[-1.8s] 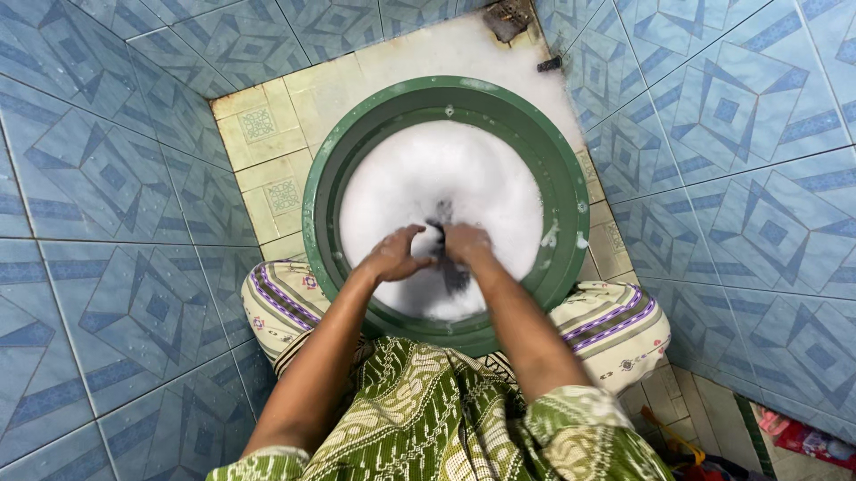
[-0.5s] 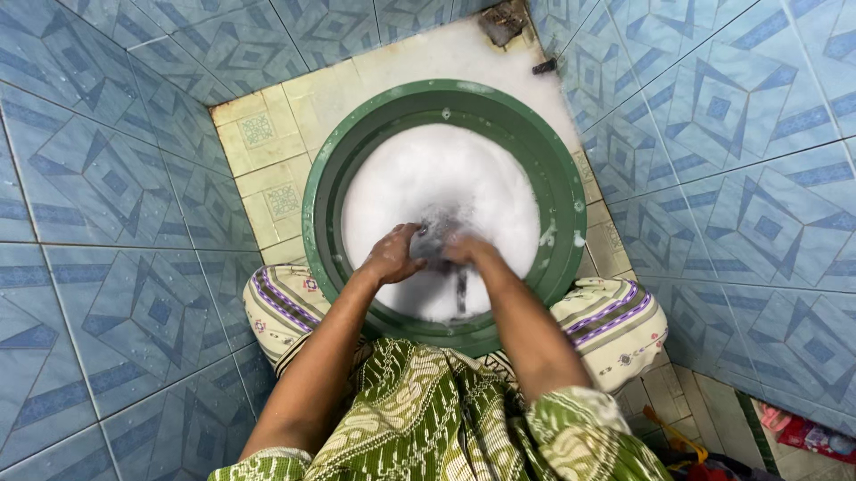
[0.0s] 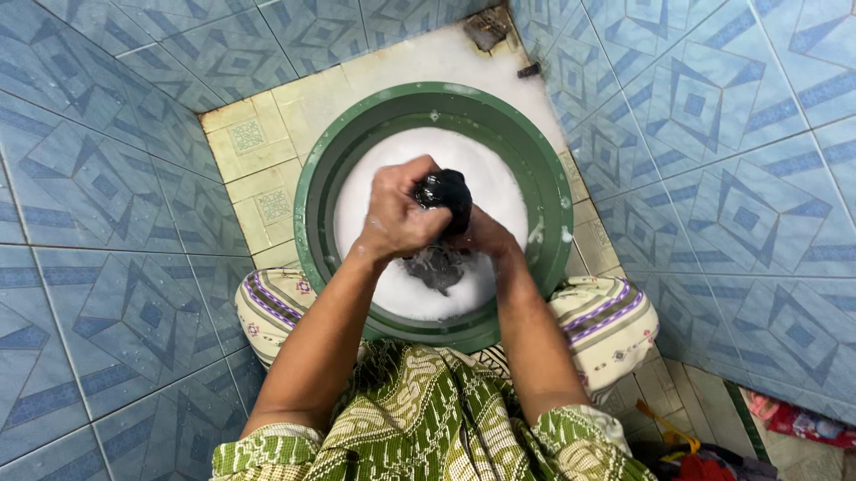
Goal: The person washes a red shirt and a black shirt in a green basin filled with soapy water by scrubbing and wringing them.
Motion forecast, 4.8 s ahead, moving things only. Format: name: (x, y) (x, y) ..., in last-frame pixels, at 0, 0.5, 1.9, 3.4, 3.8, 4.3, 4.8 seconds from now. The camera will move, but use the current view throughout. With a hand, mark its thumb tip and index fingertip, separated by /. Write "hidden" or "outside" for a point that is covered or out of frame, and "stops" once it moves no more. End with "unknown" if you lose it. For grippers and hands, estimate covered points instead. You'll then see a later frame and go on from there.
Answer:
black shirt: (444, 200) (436, 190) (425, 205) (427, 220) (428, 222) (431, 237) (428, 236)
left hand: (442, 207)/(431, 194) (394, 229)/(382, 212) (416, 181)/(439, 205) (428, 212)/(434, 217) (415, 179)/(437, 192) (424, 206)/(438, 208) (415, 200)/(431, 226)
right hand: (443, 244)/(434, 215) (474, 203)/(473, 177) (410, 224)/(416, 229) (418, 183)/(428, 188) (469, 195)/(459, 192) (433, 168)/(433, 182) (437, 167)/(434, 171)

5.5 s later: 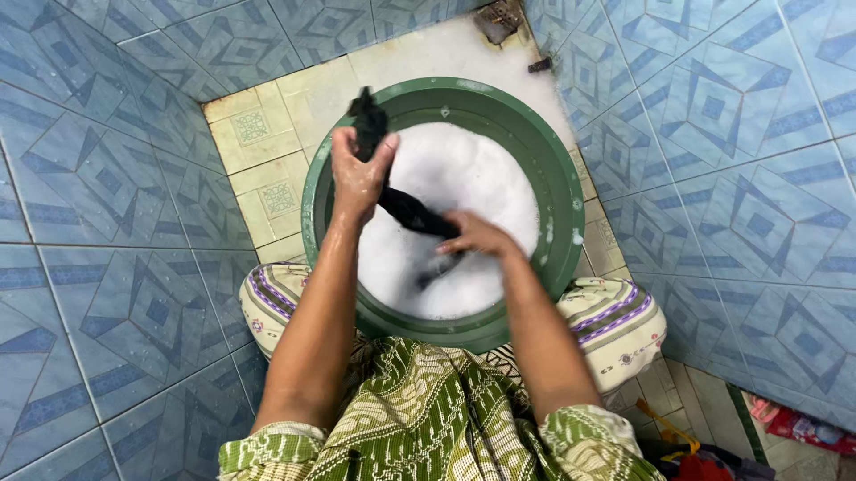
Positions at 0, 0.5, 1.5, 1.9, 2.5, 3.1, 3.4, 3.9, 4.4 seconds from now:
black shirt: (399, 200) (421, 219) (448, 209) (430, 257) (465, 215) (448, 239) (480, 213) (480, 219) (480, 224)
left hand: (393, 145)/(364, 146) (416, 271)/(406, 234) (447, 227)/(436, 202) (430, 274)/(420, 258) (456, 219)/(451, 191) (453, 257)/(446, 221) (456, 229)/(454, 195) (443, 285)/(432, 257) (457, 245)/(462, 202)
right hand: (438, 251)/(436, 226) (447, 234)/(451, 216) (456, 221)/(454, 204) (447, 277)/(449, 268) (489, 214)/(478, 193) (462, 249)/(456, 243) (510, 224)/(506, 182) (454, 260)/(460, 256) (503, 245)/(502, 211)

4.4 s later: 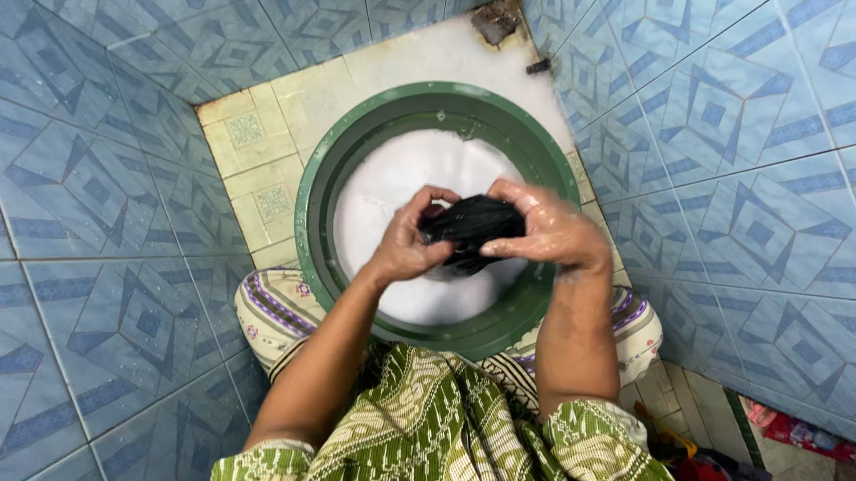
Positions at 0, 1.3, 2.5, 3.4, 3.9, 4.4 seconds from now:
black shirt: (471, 227) (439, 203) (443, 215) (432, 222) (431, 246) (448, 230)
left hand: (447, 248)/(453, 205) (438, 225)/(438, 194) (421, 188)/(457, 203) (438, 196)/(438, 200) (430, 211)/(439, 213) (440, 203)/(437, 194)
right hand: (493, 247)/(492, 214) (444, 247)/(433, 216) (449, 243)/(451, 229) (456, 214)/(446, 217) (431, 168)/(436, 181) (478, 175)/(454, 176)

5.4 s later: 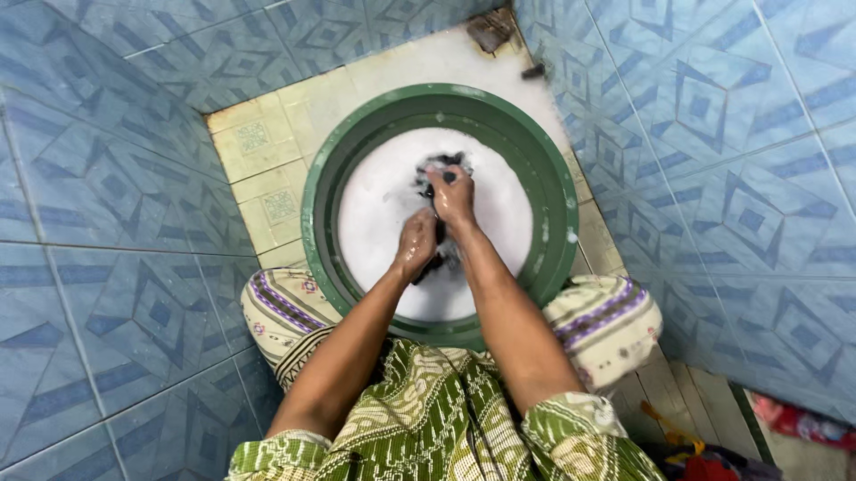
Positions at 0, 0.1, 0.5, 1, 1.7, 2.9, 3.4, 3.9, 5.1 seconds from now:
black shirt: (437, 227) (437, 242) (442, 230) (437, 205) (432, 229) (444, 248) (451, 219) (451, 185) (434, 233)
left hand: (432, 211)/(435, 225) (426, 209)/(440, 219) (430, 205)/(440, 236) (417, 166)/(438, 188) (419, 247)/(419, 221) (435, 273)/(423, 247) (451, 257)/(421, 187) (421, 161)/(426, 145) (436, 192)/(422, 201)
right hand: (429, 172)/(437, 177) (431, 171)/(440, 174) (451, 165)/(437, 176) (424, 209)/(434, 205) (454, 236)/(455, 227) (454, 260)/(459, 250) (454, 218)/(446, 200) (556, 217)/(516, 202) (416, 263)/(417, 236)

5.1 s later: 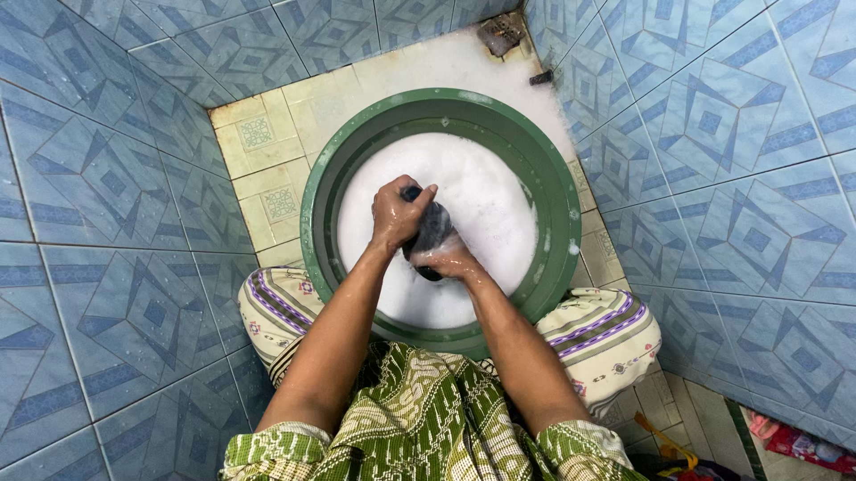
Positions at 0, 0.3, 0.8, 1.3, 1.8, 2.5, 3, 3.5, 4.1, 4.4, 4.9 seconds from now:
black shirt: (429, 230) (409, 220) (429, 238) (448, 222) (430, 237) (477, 213) (472, 211) (468, 209) (457, 227) (452, 234) (440, 192)
left hand: (434, 189)/(419, 197) (404, 179)/(386, 192) (408, 254)/(408, 241) (447, 228)/(433, 191) (427, 281)/(413, 266) (458, 225)/(454, 195) (431, 274)/(421, 246) (434, 226)/(439, 211) (422, 265)/(414, 239) (450, 240)/(446, 208) (444, 188)/(413, 166)
right hand: (410, 259)/(413, 233) (422, 245)/(431, 202) (438, 259)/(452, 247) (453, 219)/(451, 195) (452, 249)/(460, 237) (498, 216)/(493, 175) (449, 262)/(452, 254) (477, 233)/(473, 188) (438, 276)/(455, 265) (463, 245)/(454, 230) (463, 245)/(444, 217)

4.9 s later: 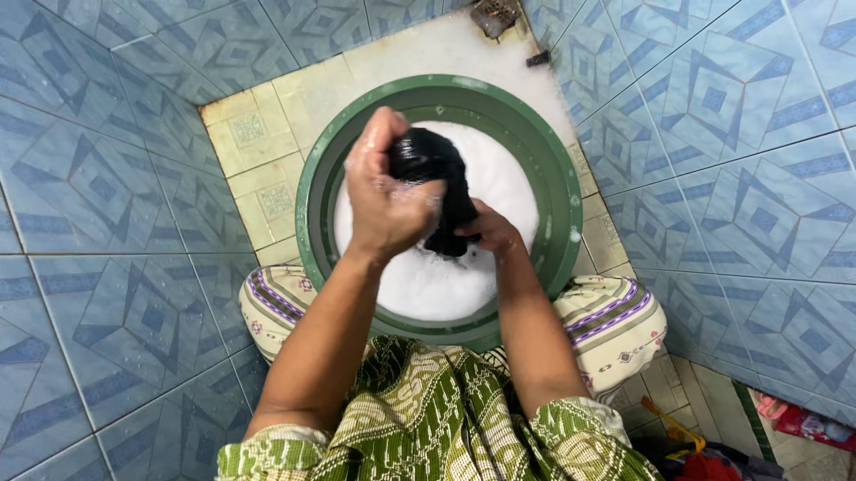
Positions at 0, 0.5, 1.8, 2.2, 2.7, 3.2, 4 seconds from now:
black shirt: (435, 180) (439, 198) (426, 198) (438, 223) (440, 231) (442, 212) (438, 213)
left hand: (435, 173)/(403, 152) (410, 237)/(397, 199) (441, 190)/(447, 195) (449, 194)/(455, 200) (444, 202)/(447, 208) (434, 191)/(450, 218) (428, 197)/(423, 207)
right hand: (460, 234)/(441, 207) (467, 215)/(475, 182) (411, 220)/(424, 223) (483, 195)/(447, 198) (450, 157)/(452, 175) (469, 151)/(453, 156) (447, 159)/(452, 147)

